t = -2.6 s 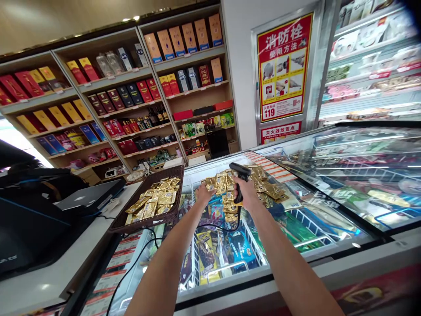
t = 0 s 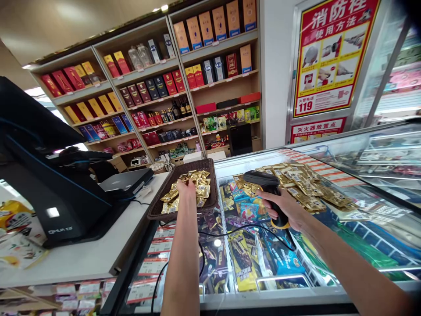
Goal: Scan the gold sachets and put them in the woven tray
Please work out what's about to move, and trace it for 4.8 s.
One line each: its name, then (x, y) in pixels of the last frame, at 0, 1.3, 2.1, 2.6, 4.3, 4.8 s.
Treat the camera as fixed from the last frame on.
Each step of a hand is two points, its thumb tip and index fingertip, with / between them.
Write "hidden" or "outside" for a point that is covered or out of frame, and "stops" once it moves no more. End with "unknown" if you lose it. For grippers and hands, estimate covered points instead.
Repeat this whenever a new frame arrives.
black and yellow barcode scanner: (268, 189) (282, 178) (270, 184) (272, 183) (279, 183) (283, 178)
gold foil sachet: hidden (241, 178) (228, 171) (229, 171) (193, 176) hidden
left hand: (183, 169)/(184, 169) (244, 188)/(239, 174) (226, 181)/(223, 167) (227, 182)/(225, 167) (204, 177)/(197, 171) (245, 178)/(237, 175)
right hand: (257, 192)/(264, 199) (269, 178)/(275, 187) (257, 189)/(265, 195) (258, 189)/(266, 194) (265, 186)/(272, 191) (268, 180)/(277, 188)

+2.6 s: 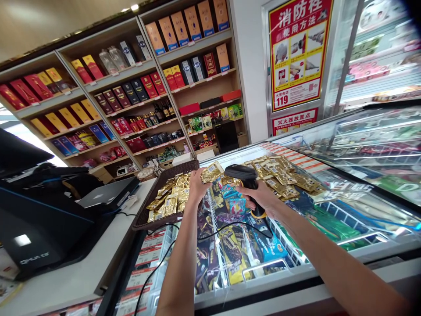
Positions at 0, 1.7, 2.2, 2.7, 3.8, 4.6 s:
black and yellow barcode scanner: (247, 181) (253, 179) (258, 174) (254, 175) (246, 182) (247, 184)
gold foil sachet: (211, 172) (177, 181) hidden hidden hidden hidden
gold foil sachet: hidden hidden (224, 175) (215, 172) (209, 174) (201, 178)
left hand: (210, 183)/(207, 169) (188, 181)/(181, 176) (229, 176)/(222, 174) (220, 177)/(216, 174) (210, 181)/(207, 176) (202, 184)/(197, 175)
right hand: (235, 188)/(244, 191) (241, 184)/(249, 188) (245, 177)/(254, 184) (242, 179)/(250, 185) (235, 190)/(240, 192) (235, 192)/(242, 194)

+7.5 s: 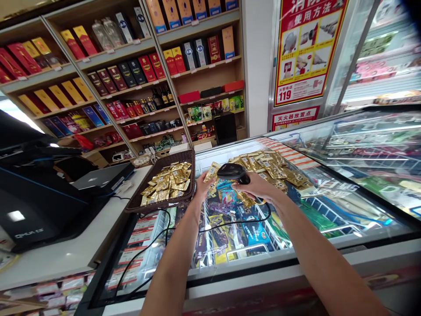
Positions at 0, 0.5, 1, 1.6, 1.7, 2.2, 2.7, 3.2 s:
black and yellow barcode scanner: (239, 177) (250, 169) (249, 171) (256, 164) (256, 164) (253, 165) (248, 168) (237, 174)
gold foil sachet: (211, 173) (204, 167) (156, 184) hidden hidden hidden hidden hidden
gold foil sachet: hidden hidden hidden hidden hidden (232, 180) (213, 167) (205, 162)
left hand: (217, 178)/(213, 172) (203, 173)/(202, 167) (163, 178)/(160, 174) (244, 184)/(237, 183) (243, 184)/(236, 183) (243, 197)/(234, 187) (206, 167)/(208, 167) (193, 164)/(199, 162)
right hand: (231, 189)/(240, 188) (240, 175)/(245, 177) (238, 176)/(245, 179) (246, 168)/(251, 172) (245, 168)/(251, 173) (242, 171)/(247, 174) (238, 174)/(244, 177) (228, 185)/(235, 186)

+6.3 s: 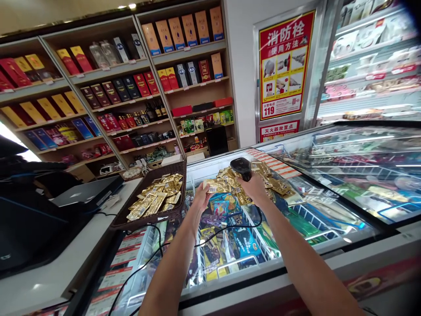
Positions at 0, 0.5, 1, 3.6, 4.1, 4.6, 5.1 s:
black and yellow barcode scanner: (243, 171) (232, 185) (230, 187) (261, 166) (245, 175) (238, 179) (231, 185)
gold foil sachet: (214, 186) (203, 181) (201, 179) hidden hidden hidden hidden
gold foil sachet: hidden hidden hidden (240, 185) (198, 175) stops
left hand: (211, 183)/(209, 183) (193, 185)/(196, 180) (192, 183)/(195, 179) (236, 176)/(235, 176) (201, 178)/(195, 178) (186, 181)/(190, 174) (184, 178)/(189, 172)
right hand: (237, 178)/(241, 178) (222, 191)/(232, 194) (220, 193)/(230, 196) (256, 166)/(255, 169) (239, 176)/(241, 179) (228, 182)/(236, 188) (221, 192)/(228, 194)

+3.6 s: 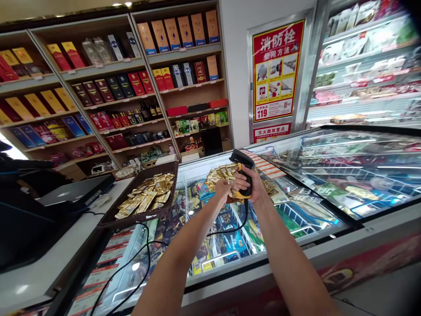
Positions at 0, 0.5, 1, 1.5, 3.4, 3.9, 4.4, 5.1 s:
black and yellow barcode scanner: (245, 167) (230, 175) (224, 178) (217, 184) (246, 165) (244, 167) (237, 171) (219, 183)
gold foil sachet: (229, 185) (188, 175) (185, 175) (188, 176) hidden hidden hidden hidden
gold foil sachet: hidden hidden hidden hidden (219, 175) (208, 179) (202, 178) (193, 176)
left hand: (225, 176)/(225, 176) (191, 178)/(185, 178) (177, 181)/(181, 174) (174, 178)/(179, 172) (219, 172)/(215, 172) (215, 180)/(206, 177) unknown
right hand: (240, 166)/(240, 169) (224, 176)/(226, 179) (214, 182)/(222, 187) (207, 191)/(215, 193) (238, 164)/(242, 171) (235, 166)/(239, 174) (228, 172)/(232, 178) (209, 189)/(219, 193)

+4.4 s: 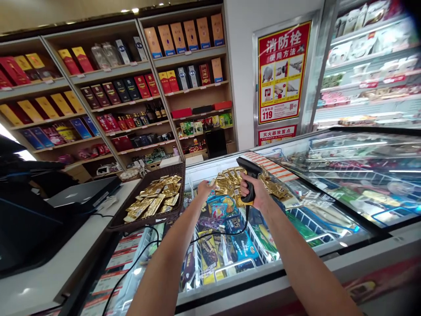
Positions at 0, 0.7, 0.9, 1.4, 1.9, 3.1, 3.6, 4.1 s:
black and yellow barcode scanner: (250, 174) (231, 186) (230, 187) (229, 189) (231, 188) (208, 200) (178, 174) (162, 172)
gold foil sachet: (211, 180) (201, 178) (201, 177) (201, 177) (202, 179) hidden hidden hidden
right hand: (241, 174)/(245, 180) (222, 192)/(231, 196) (221, 195)/(230, 197) (220, 197)/(230, 201) (222, 196)/(230, 198) (203, 204)/(206, 201) (200, 176)/(199, 170) (242, 172)/(246, 169)

